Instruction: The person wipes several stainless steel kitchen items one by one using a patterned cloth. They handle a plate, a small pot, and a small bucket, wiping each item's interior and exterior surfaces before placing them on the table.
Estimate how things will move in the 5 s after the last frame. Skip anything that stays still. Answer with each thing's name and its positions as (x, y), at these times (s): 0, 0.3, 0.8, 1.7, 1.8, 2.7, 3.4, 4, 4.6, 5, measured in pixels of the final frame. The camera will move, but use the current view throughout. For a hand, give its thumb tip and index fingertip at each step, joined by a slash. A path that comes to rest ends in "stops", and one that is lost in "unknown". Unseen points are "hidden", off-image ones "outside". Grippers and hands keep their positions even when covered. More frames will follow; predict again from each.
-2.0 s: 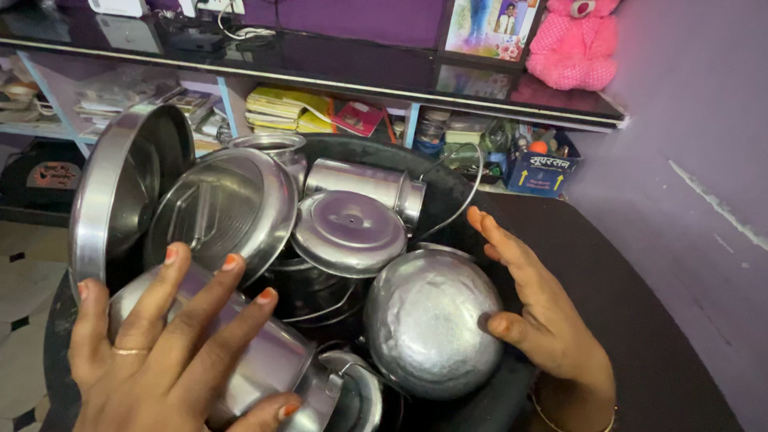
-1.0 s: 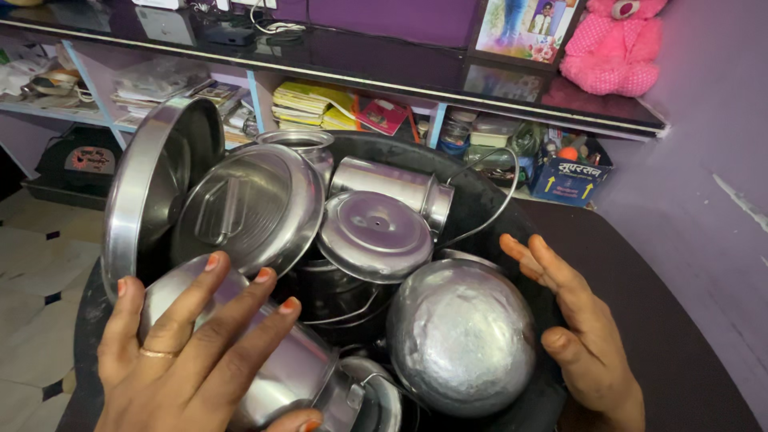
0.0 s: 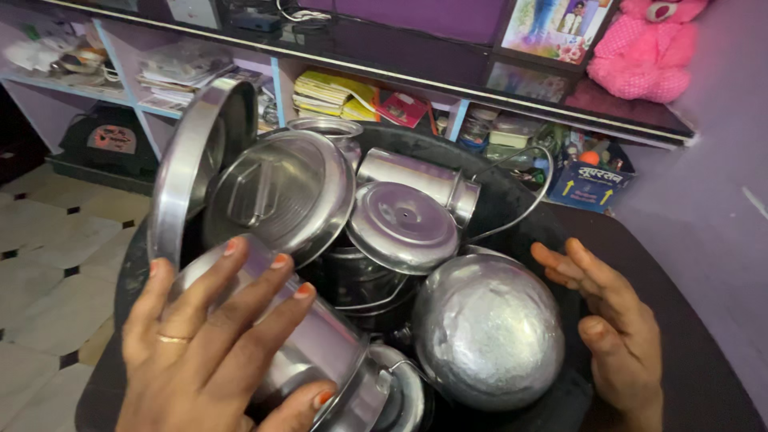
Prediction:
large black plastic tub: (354, 288) (354, 288) (354, 288) (363, 283) (366, 282) (525, 279) (509, 283) stops
round steel plate: (202, 166) (202, 166) (202, 166) (202, 166) (202, 166) (202, 166) (202, 166) (202, 166) (425, 93) (466, 96)
maroon patterned cloth: hidden hidden hidden outside outside outside outside outside (490, 332) (481, 326)
left hand: (330, 386)/(298, 299) (330, 387)/(298, 297) (318, 384)/(288, 300) (304, 388)/(271, 303) (301, 385)/(271, 302) (490, 300)/(494, 231) (474, 337)/(483, 284) (565, 348)/(567, 310) (391, 126)/(384, 110) (440, 139)/(454, 77)
right hand: (589, 319)/(576, 245) (589, 317)/(581, 246) (583, 317)/(572, 250) (594, 324)/(559, 270) (596, 325)/(566, 271) outside/(755, 316) outside outside (485, 399)/(492, 332) (482, 386)/(486, 325)

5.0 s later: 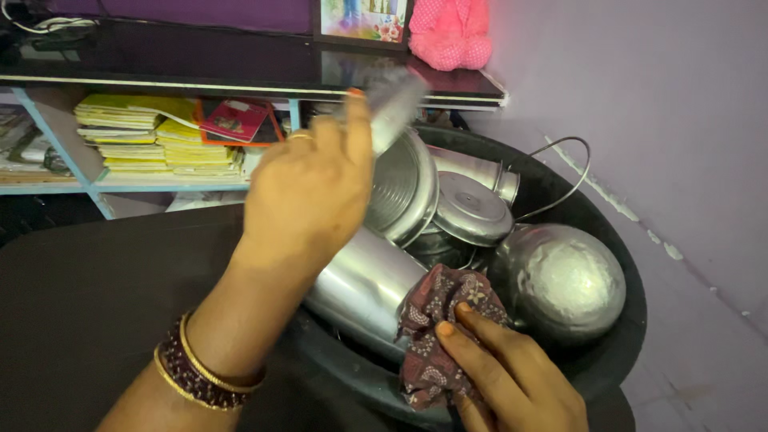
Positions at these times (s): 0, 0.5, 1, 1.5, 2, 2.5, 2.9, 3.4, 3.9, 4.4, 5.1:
round steel plate: (382, 118) (173, 75) (194, 359) (229, 401) (211, 416) (188, 363) (223, 345) (222, 369) (237, 386) (219, 394) (196, 375)
maroon patterned cloth: (444, 330) (452, 332) (265, 400) (167, 409) (218, 375) (192, 400) (223, 373) (218, 390) (181, 358) (222, 347) (188, 357)
left hand: (347, 155)/(346, 90) (54, 181)/(32, 138) (76, 390)/(98, 361) (124, 406)/(160, 366) (123, 425)/(148, 366) (87, 344)/(128, 307) (135, 326)/(176, 312) (133, 349)/(170, 319) (139, 385)/(170, 350) (145, 401)/(163, 344) (94, 404)/(118, 350)
right hand: (456, 382)/(446, 327) (478, 382)/(475, 334) outside outside (240, 375)/(210, 340) (211, 423)/(185, 401) (231, 401)/(206, 380) (237, 400)/(215, 381) (185, 413)/(170, 384) (232, 361)/(213, 322) (217, 357)/(202, 330)

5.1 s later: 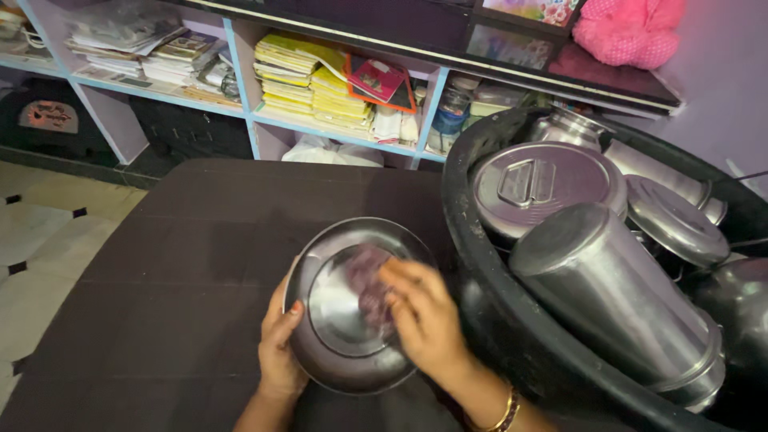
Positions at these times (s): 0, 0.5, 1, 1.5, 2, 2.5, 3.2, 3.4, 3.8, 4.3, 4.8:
round steel plate: (358, 305) (342, 294) (327, 317) (333, 319) (331, 275) (348, 312) (342, 342) (355, 328) (371, 320) (348, 334) (333, 347)
maroon patterned cloth: (372, 288) (326, 329) (356, 355) (409, 276) (347, 304) (392, 303) (377, 300) (402, 298) (427, 300) (419, 310) (378, 319)
left hand: (296, 304)/(304, 265) (258, 301)/(272, 258) (242, 275)/(270, 265) (267, 326)/(266, 319) (257, 287)/(280, 278) (286, 300)/(317, 311) (312, 349)/(301, 383) (304, 362)/(290, 392) (297, 384)/(300, 394) (342, 398)/(344, 354) (349, 396)/(351, 379)
right hand: (395, 295)/(384, 268) (332, 418)/(312, 379) (340, 422)/(386, 386) (437, 265)/(426, 282) (333, 364)/(327, 321) (382, 326)/(409, 271) (386, 338)/(376, 272) (423, 295)/(421, 239) (438, 259)/(416, 239) (433, 289)/(420, 254) (355, 393)/(360, 338)

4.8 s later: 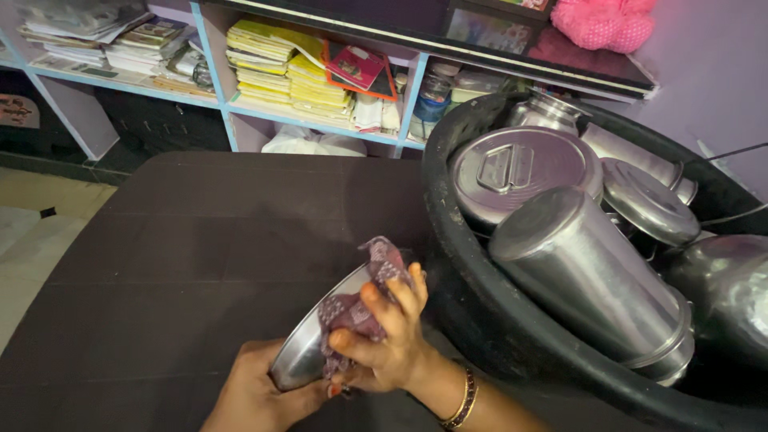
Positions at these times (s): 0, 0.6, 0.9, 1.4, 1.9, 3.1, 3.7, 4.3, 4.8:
round steel plate: (314, 336) (315, 287) (286, 279) (308, 274) (345, 276) (302, 333) (344, 335) (341, 330) (310, 293)
maroon patterned cloth: (358, 306) (373, 290) (345, 314) (321, 324) (316, 317) (399, 363) (348, 307) (326, 313) (320, 342)
left hand: (332, 384)/(333, 367) (291, 348)/(287, 323) (231, 327)/(240, 292) (259, 319)/(274, 302) (270, 323)/(307, 323) (218, 276)/(258, 288) (270, 297)/(290, 259) (278, 306)/(286, 259) (237, 309)/(233, 254)
right hand: (337, 380)/(340, 325) (380, 280)/(402, 233) (344, 329)/(354, 276) (331, 334)/(323, 287) (303, 372)/(303, 303) (400, 347)/(402, 306) (307, 363)/(304, 299) (323, 329)/(320, 267) (337, 350)/(343, 336)

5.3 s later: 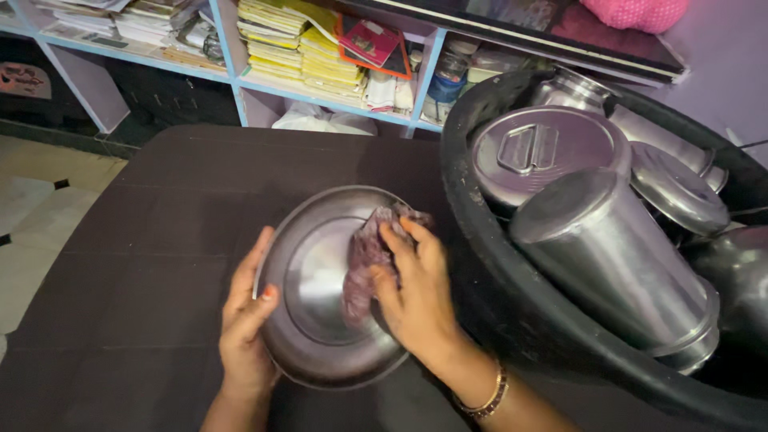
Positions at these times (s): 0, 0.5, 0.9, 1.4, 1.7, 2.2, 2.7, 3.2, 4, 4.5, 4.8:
round steel plate: (336, 287) (373, 313) (342, 281) (286, 264) (186, 241) (133, 237) (126, 236) (190, 218) stops
maroon patterned cloth: (370, 264) (378, 283) (313, 331) (393, 264) (334, 306) (325, 318) (354, 328) (632, 391) outside outside outside
small round steel pot: (732, 278) (732, 278) (732, 278) (732, 278) (732, 278) (732, 278) (732, 278) (732, 278) outside outside outside
left hand: (271, 288)/(268, 234) (306, 285)/(317, 244) (263, 268)/(272, 233) (215, 264)/(219, 234) (128, 274)/(122, 266) (107, 274)/(73, 281) (133, 277)/(41, 306) (419, 292)/(384, 235) outside outside outside
right hand: (381, 276)/(388, 234) (311, 337)/(311, 280) (330, 371)/(296, 365) (356, 319)/(347, 313) (353, 312)/(348, 293) (335, 342)/(327, 316) (390, 350)/(354, 341) outside/(656, 401) outside outside outside

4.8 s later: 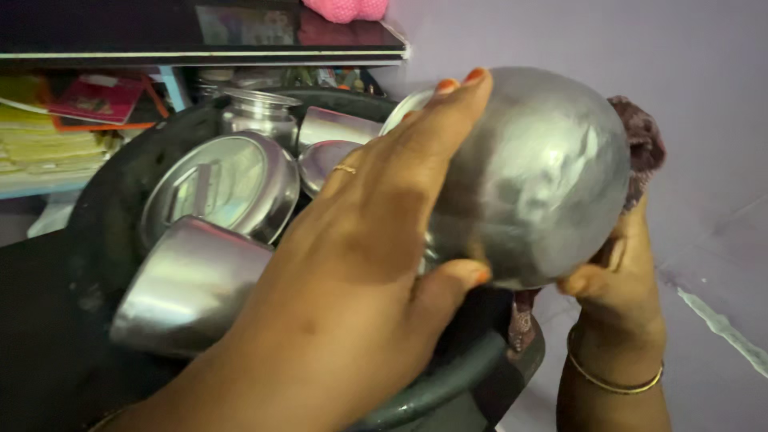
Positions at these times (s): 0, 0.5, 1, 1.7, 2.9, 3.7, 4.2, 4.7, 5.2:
maroon patterned cloth: (636, 150) (477, 274) outside outside outside outside outside outside (154, 413)
small round steel pot: (516, 178) (318, 246) outside outside outside (94, 410) outside outside outside
left hand: (477, 276)/(475, 79) outside/(34, 303) outside outside outside outside outside outside outside
right hand: (569, 280)/(592, 147) (362, 372)/(381, 272) outside outside outside/(106, 420) outside/(101, 430) outside outside (155, 408)/(124, 395)

